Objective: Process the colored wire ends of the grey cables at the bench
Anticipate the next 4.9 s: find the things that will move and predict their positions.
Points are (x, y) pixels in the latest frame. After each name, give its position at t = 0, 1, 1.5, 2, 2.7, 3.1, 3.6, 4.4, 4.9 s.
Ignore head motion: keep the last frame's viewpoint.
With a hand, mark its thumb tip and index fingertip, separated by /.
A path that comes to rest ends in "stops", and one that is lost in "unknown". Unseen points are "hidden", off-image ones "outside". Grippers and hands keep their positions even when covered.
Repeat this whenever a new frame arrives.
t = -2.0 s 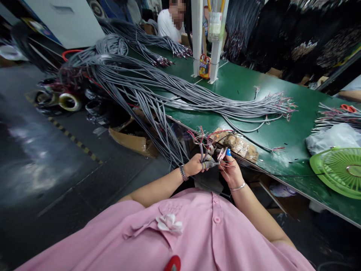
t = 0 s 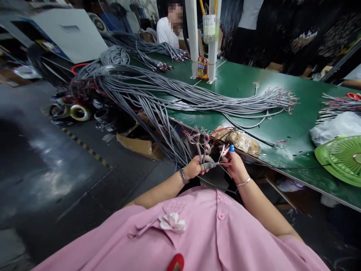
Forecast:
bunch of grey cables with colored wire ends: (204, 159) (201, 164) (201, 164) (204, 160) (207, 161) (203, 165) (204, 169) (201, 170) (189, 165)
left hand: (214, 166)/(213, 167) (212, 170)/(214, 169) (213, 169)/(213, 168) (214, 165)/(213, 166) (216, 168)/(214, 169) (213, 174)/(211, 175) (214, 180)/(218, 178) (211, 173)/(213, 176) (198, 169)/(202, 168)

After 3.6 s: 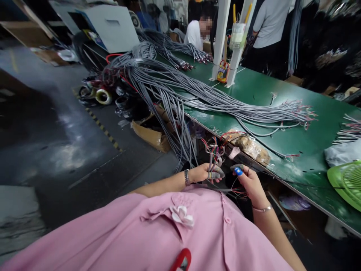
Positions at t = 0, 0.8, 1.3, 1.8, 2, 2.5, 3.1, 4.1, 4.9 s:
bunch of grey cables with colored wire ends: (212, 166) (211, 166) (200, 160) (204, 169) (206, 170) (208, 168) stops
left hand: (221, 178)/(224, 177) (220, 171)/(220, 175) (208, 164)/(211, 165) (211, 176)/(210, 175) (212, 176)/(211, 175) (213, 174)/(212, 172) stops
right hand: (236, 171)/(234, 170) (233, 167)/(232, 171) (233, 177)/(231, 174) (221, 172)/(222, 165) (223, 174)/(223, 164) (224, 172)/(226, 166) (228, 168)/(228, 163) (232, 175)/(230, 182) (226, 174)/(228, 181)

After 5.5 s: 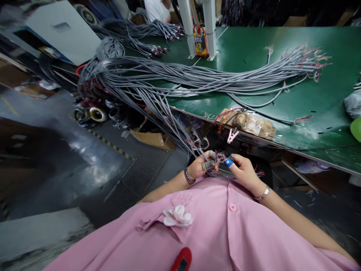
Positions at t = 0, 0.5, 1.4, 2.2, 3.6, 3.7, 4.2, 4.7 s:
bunch of grey cables with colored wire ends: (208, 160) (209, 162) (213, 161) (212, 159) (203, 153) (203, 153) (201, 153) (191, 151)
left hand: (215, 163)/(215, 161) (215, 163)/(220, 168) (219, 167)/(220, 166) (220, 160)/(217, 160) (210, 149)/(211, 151) (210, 151)/(211, 150) (205, 149)/(207, 151) (198, 148)/(200, 146)
right hand: (226, 161)/(231, 168) (227, 157)/(229, 165) (225, 159)/(228, 166) (222, 161)/(224, 153) (226, 161)/(226, 157) (227, 160)/(228, 156) (222, 164)/(223, 162) (227, 160)/(227, 155)

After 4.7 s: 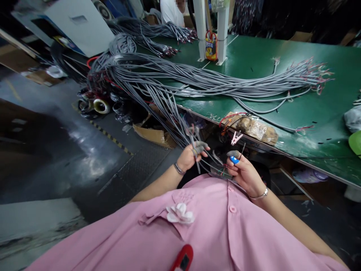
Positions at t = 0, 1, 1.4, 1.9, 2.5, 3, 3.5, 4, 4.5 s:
bunch of grey cables with colored wire ends: (196, 149) (205, 156) (192, 147) (203, 156) (188, 152) (190, 165) (210, 144) (216, 140) (217, 142)
left hand: (202, 147)/(204, 145) (215, 156)/(212, 158) (202, 146)/(202, 149) (214, 161)/(211, 159) (193, 149)/(194, 159) (198, 176)/(201, 177) (221, 150)/(223, 147) (226, 146)/(227, 145) (228, 149)/(226, 149)
right hand: (231, 160)/(231, 156) (222, 166)/(224, 171) (229, 162)/(227, 164) (220, 161)/(219, 165) (216, 160)/(212, 151) (229, 161)/(230, 164) (246, 136)/(239, 143) (242, 131)/(237, 141) (244, 130)/(238, 140)

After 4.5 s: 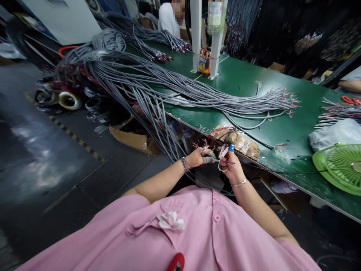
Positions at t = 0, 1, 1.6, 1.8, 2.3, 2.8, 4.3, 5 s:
bunch of grey cables with colored wire ends: (205, 155) (191, 169) (192, 179) (192, 175) (202, 159) (204, 155) (197, 178) (196, 176)
left hand: (215, 163)/(213, 162) (203, 173)/(201, 173) (202, 182)/(199, 189) (200, 181)/(202, 186) (210, 164)/(210, 163) (216, 159)/(216, 158) (203, 184)/(204, 183) (200, 182)/(202, 181)
right hand: (231, 145)/(225, 153) (226, 171)/(217, 164) (208, 186)/(207, 189) (220, 181)/(216, 182) (232, 155)/(225, 164) (229, 147)/(225, 155) (226, 163)/(219, 170) (229, 160)/(229, 166)

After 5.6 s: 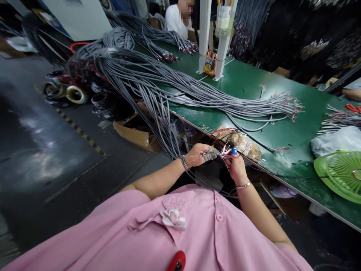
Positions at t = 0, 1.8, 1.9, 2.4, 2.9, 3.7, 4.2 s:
bunch of grey cables with colored wire ends: (209, 154) (195, 170) (198, 172) (204, 179) (206, 165) (214, 157) (215, 159)
left hand: (217, 159)/(218, 156) (205, 174)/(209, 170) (208, 180)/(210, 174) (203, 181)/(204, 189) (209, 170)/(212, 166) (219, 159)/(218, 158) (219, 162)/(217, 162)
right hand: (231, 149)/(226, 156) (213, 172)/(211, 169) (206, 178)/(207, 169) (210, 177)/(209, 178) (234, 156)/(229, 162) (230, 146)/(227, 154) (232, 146)/(226, 154)

